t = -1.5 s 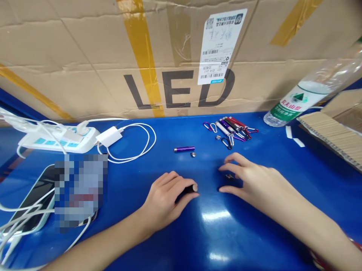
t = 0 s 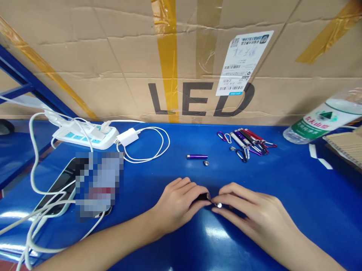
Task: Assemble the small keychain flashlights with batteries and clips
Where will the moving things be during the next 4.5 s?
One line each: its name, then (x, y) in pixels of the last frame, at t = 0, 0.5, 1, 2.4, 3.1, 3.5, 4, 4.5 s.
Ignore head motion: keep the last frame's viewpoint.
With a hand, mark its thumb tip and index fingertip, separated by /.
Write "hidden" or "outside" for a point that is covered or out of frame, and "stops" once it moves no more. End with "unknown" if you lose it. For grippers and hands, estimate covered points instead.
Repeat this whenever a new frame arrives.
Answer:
black flashlight body: (202, 197) (202, 196) (206, 197) (207, 201) (208, 203) (206, 199) (206, 199) (202, 195)
silver flashlight end cap: (218, 205) (213, 195) (213, 205) (213, 201) (214, 205) (212, 199) (212, 199) (210, 195)
right hand: (219, 204)/(213, 202) (225, 199)/(211, 193) (214, 211)/(213, 207) (216, 201)/(218, 213) (213, 205)/(217, 213) (212, 200)/(217, 207) (211, 198)/(224, 207) (211, 195)/(216, 205)

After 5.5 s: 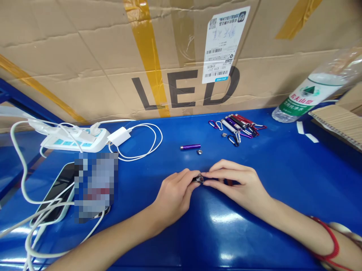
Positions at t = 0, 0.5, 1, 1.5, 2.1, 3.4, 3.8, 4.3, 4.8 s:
black flashlight body: (196, 179) (197, 179) (197, 178) (199, 184) (202, 186) (201, 183) (201, 186) stops
silver flashlight end cap: (201, 179) (203, 179) (203, 179) (206, 184) (206, 186) (206, 184) (205, 185) (206, 190) (206, 185)
left hand: (197, 181)/(202, 176) (197, 180)/(203, 177) (197, 180)/(203, 177) (199, 184)/(203, 187) (199, 184)/(204, 186) (201, 184)/(206, 178) (202, 186)/(206, 187) (202, 189)/(203, 192) (201, 185)/(201, 188)
right hand: (207, 182)/(202, 177) (208, 183)/(207, 185) (210, 181)/(206, 184) (208, 183)/(210, 191) (206, 184)/(218, 193) (208, 186)/(206, 180) (213, 185)/(211, 194) (205, 191)/(214, 198) (205, 186)/(219, 194)

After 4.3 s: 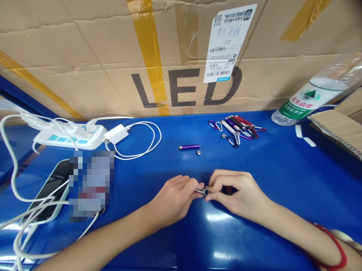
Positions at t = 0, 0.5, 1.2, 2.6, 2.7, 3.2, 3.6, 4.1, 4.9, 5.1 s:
black flashlight body: (199, 191) (200, 188) (202, 195) (198, 189) (199, 191) (200, 192) (200, 196) (200, 191) (196, 183) (196, 182)
silver flashlight end cap: (205, 192) (204, 187) (208, 195) (202, 188) (202, 191) (204, 194) (206, 197) (205, 192) (203, 183) (203, 182)
left hand: (200, 190)/(201, 193) (200, 187)/(199, 190) (205, 199)/(211, 193) (200, 190)/(205, 189) (200, 191)/(205, 191) (203, 196)/(206, 198) (202, 197)/(204, 201) (199, 190)/(201, 196) (199, 186)/(202, 184) (199, 184)/(202, 180)
right hand: (204, 193)/(212, 200) (203, 187)/(217, 196) (205, 199)/(220, 191) (218, 188)/(205, 191) (216, 188)/(206, 192) (213, 192)/(211, 200) (208, 196)/(208, 204) (201, 195)/(214, 199) (202, 187)/(206, 185) (203, 185)/(205, 184)

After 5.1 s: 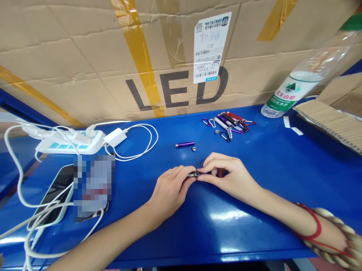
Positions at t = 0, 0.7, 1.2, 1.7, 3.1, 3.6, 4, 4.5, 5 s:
right hand: (198, 176)/(200, 175) (201, 173)/(204, 178) (200, 177)/(201, 177) (202, 175)/(200, 174) (205, 176)/(195, 173) (201, 179)/(201, 182) stops

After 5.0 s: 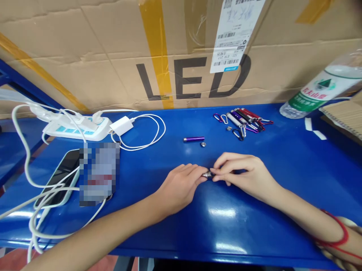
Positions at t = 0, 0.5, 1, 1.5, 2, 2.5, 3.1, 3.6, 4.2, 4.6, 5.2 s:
left hand: (206, 175)/(208, 176) (208, 179)/(213, 182) (206, 176)/(212, 177) (207, 176)/(210, 172) (207, 175)/(208, 175) (206, 176)/(207, 172) (206, 175)/(209, 171) (206, 176)/(209, 178) (206, 178)/(205, 186) (203, 175)/(206, 181) (207, 174)/(214, 170)
right hand: (214, 175)/(213, 182) (212, 179)/(214, 187) (208, 176)/(213, 182) (209, 176)/(214, 179) (211, 174)/(208, 174) (214, 171)/(201, 167) (215, 173)/(207, 173) (218, 174)/(215, 181) (211, 175)/(214, 186) (207, 178)/(221, 188) (208, 173)/(221, 181)

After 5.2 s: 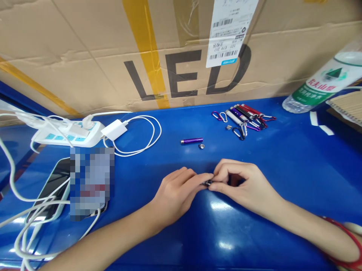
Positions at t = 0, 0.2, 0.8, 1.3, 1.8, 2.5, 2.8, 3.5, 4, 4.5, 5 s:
black flashlight body: (204, 184) (201, 182) (203, 182) (203, 181) (204, 184) (199, 177) (200, 181) (201, 187) (204, 188) (204, 187) (206, 186)
silver flashlight end cap: (209, 183) (207, 181) (207, 182) (207, 181) (209, 184) (204, 178) (204, 181) (206, 187) (208, 188) (208, 185) (210, 185)
left hand: (205, 184)/(212, 177) (203, 182)/(208, 178) (202, 182)/(208, 178) (204, 185)/(209, 178) (204, 187)/(209, 188) (201, 180)/(207, 174) (201, 183)/(207, 179) (204, 189)/(203, 196) (203, 188)/(205, 191) (202, 188)/(205, 185) (203, 188)/(213, 180)
right hand: (206, 182)/(220, 190) (208, 181)/(214, 182) (215, 183)/(209, 182) (214, 184)/(208, 180) (214, 183)/(214, 194) (211, 181)/(203, 181) (211, 183)/(207, 190) (209, 185)/(210, 197) (207, 188)/(212, 196) (206, 188)/(215, 194) (206, 188)/(217, 191)

